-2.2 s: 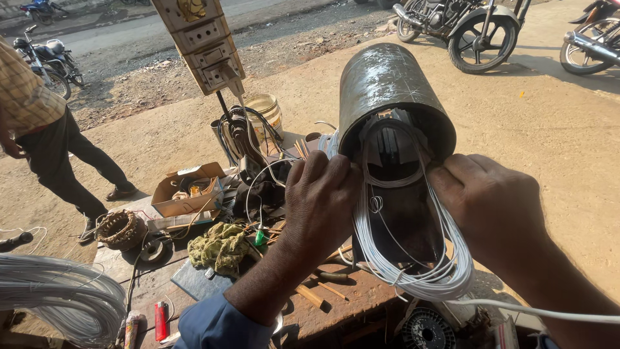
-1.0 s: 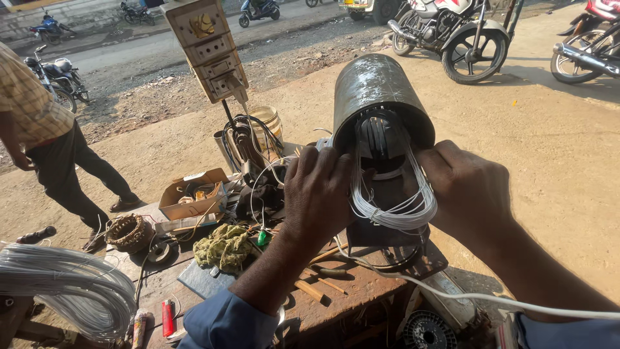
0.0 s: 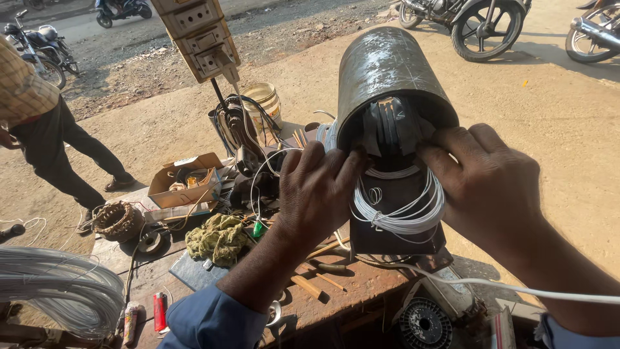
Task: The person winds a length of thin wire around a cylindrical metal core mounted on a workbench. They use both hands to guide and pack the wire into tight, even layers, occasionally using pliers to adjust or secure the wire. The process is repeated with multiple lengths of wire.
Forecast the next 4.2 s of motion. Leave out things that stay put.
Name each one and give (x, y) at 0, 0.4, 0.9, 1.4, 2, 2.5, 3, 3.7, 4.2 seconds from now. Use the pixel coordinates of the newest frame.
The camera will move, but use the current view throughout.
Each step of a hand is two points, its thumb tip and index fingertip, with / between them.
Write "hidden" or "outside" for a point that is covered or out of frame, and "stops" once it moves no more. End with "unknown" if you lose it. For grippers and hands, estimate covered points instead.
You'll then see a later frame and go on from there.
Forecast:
cylindrical metal motor stator: (393, 92) (393, 92) (393, 92) (393, 92) (393, 92) (393, 92) (393, 92) (396, 95) (385, 111)
small coil of white wire: (399, 213) (398, 223) (402, 212) (397, 181) (388, 164) (405, 200) (401, 198) (396, 191) (290, 184)
dark metal swivel stand: (397, 233) (397, 233) (397, 233) (397, 233) (397, 233) (397, 233) (397, 233) (405, 221) (444, 177)
bundle of white wire coils: (325, 136) (325, 136) (325, 136) (325, 136) (325, 136) (325, 136) (325, 136) (325, 136) (359, 191)
left hand: (360, 167)/(360, 153) (357, 194)/(366, 173) (375, 206)/(381, 182) (380, 204)/(383, 188) (374, 186)/(377, 161) (365, 172)/(362, 146) (358, 192)/(366, 171) (315, 184)/(299, 158) (315, 258)/(306, 220)
right hand: (429, 178)/(425, 151) (438, 199)/(437, 178) (433, 206)/(427, 178) (423, 217)/(418, 187) (409, 188)/(407, 162) (418, 185)/(423, 150) (418, 201)/(413, 178) (439, 212)/(478, 171) (528, 180)/(546, 163)

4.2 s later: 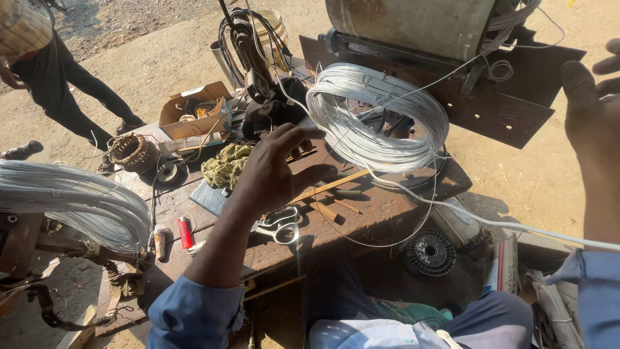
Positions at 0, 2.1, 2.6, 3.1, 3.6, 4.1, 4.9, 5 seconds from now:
cylindrical metal motor stator: (412, 21) outside outside outside outside stops
small coil of white wire: (509, 21) (509, 21) (509, 21) (509, 21) (423, 63) (418, 78) (401, 94) (396, 103)
dark metal swivel stand: (475, 97) (378, 90) (363, 127) (399, 103) (420, 101) (419, 136) stops
bundle of white wire coils: (378, 116) (432, 125) (448, 122) (467, 118) hidden hidden hidden hidden
left hand: (334, 176)/(325, 139) (358, 119)/(339, 122) (419, 160)/(409, 148) (433, 165)/(423, 152) (474, 164)/(460, 153) (415, 92)/(422, 54) (391, 100)/(390, 67) (384, 106)/(387, 76)

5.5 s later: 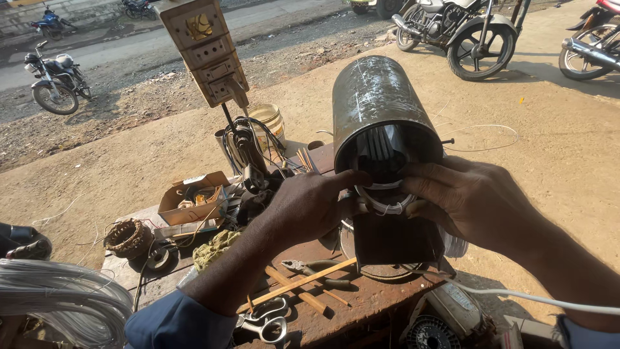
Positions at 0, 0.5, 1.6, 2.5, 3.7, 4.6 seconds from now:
small coil of white wire: (386, 206) (381, 211) (387, 208) (396, 200) (381, 182) (384, 194)
left hand: (366, 206)/(368, 179) (368, 213)/(366, 189) (379, 213)/(378, 188) (378, 209)/(381, 177) (366, 166)/(331, 122) (376, 192)/(325, 130)
right hand: (411, 216)/(403, 186) (408, 221)/(403, 189) (393, 217)/(392, 192) (408, 253)/(406, 232) (404, 161)/(433, 125) (398, 187)/(433, 119)

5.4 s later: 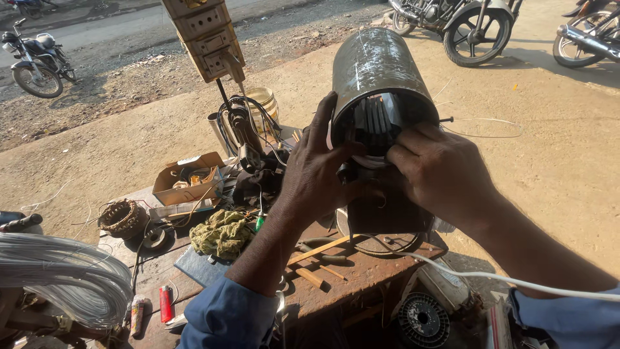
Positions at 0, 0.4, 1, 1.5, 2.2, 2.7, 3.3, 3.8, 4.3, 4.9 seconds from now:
cylindrical metal motor stator: (383, 89) (383, 89) (383, 89) (383, 89) (308, 93) (278, 94) (417, 153) (374, 133) (382, 121) (390, 93)
dark metal swivel stand: (387, 213) (387, 213) (387, 213) (380, 204) (281, 176) (287, 130) (456, 210) (380, 213) (380, 217) (388, 213)
bundle of white wire coils: hidden hidden hidden hidden (339, 199) (324, 176) (388, 210) (357, 195) (329, 180) hidden
left hand: (372, 188)/(362, 150) (366, 174)/(358, 155) (373, 180)/(361, 157) (368, 214)/(335, 154) (270, 151)/(258, 139) (158, 125)/(182, 114) (210, 195)/(223, 162) (298, 192)/(288, 180) (306, 181)/(300, 164) (366, 167)/(364, 134)
right hand: (401, 171)/(393, 156) (397, 170)/(396, 161) (400, 172)/(399, 166) (396, 188)/(411, 166) unknown

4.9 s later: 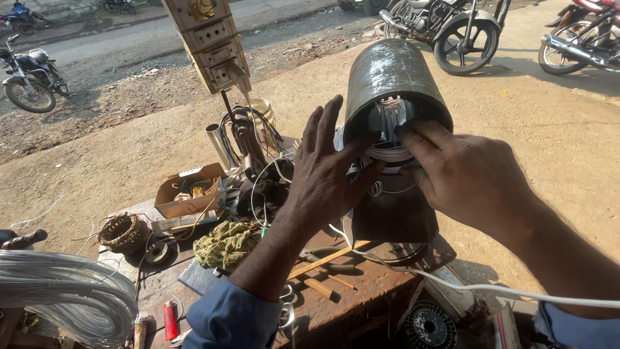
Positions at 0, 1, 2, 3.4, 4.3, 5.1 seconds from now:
small coil of white wire: (389, 155) (389, 167) (402, 162) (404, 165) (401, 165) (397, 164)
left hand: (376, 170)/(373, 137) (392, 178)/(386, 155) (378, 179)/(385, 146) (384, 177)/(391, 147) (418, 200)/(391, 139) (400, 180)/(390, 146)
right hand: (416, 172)/(407, 136) (407, 176)/(403, 163) (417, 202)/(432, 181) (437, 186)/(409, 155) (428, 178)/(402, 159) (419, 172)/(406, 161)

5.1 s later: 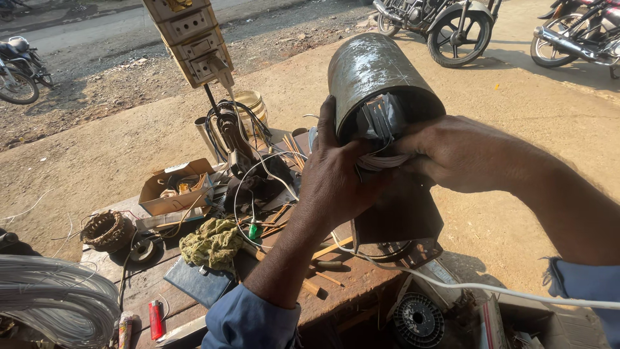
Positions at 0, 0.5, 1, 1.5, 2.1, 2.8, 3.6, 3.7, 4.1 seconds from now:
small coil of white wire: (383, 161) (386, 163) (380, 167) (380, 170) (384, 158) (381, 160) (376, 173) (377, 173) (382, 172)
left hand: (386, 177)/(375, 143) (371, 178)/(374, 146) (369, 183)/(369, 153) (371, 178)/(368, 155) (383, 165)/(378, 145) (377, 179)/(375, 143) (372, 184)/(369, 160) stops
right hand: (405, 169)/(392, 158) (415, 165)/(390, 152) (408, 179)/(398, 156) (412, 182)/(391, 156) (398, 172)/(376, 127) (413, 175)/(405, 153) (399, 183)/(400, 164) (403, 183)/(400, 165) (407, 183)/(404, 164)

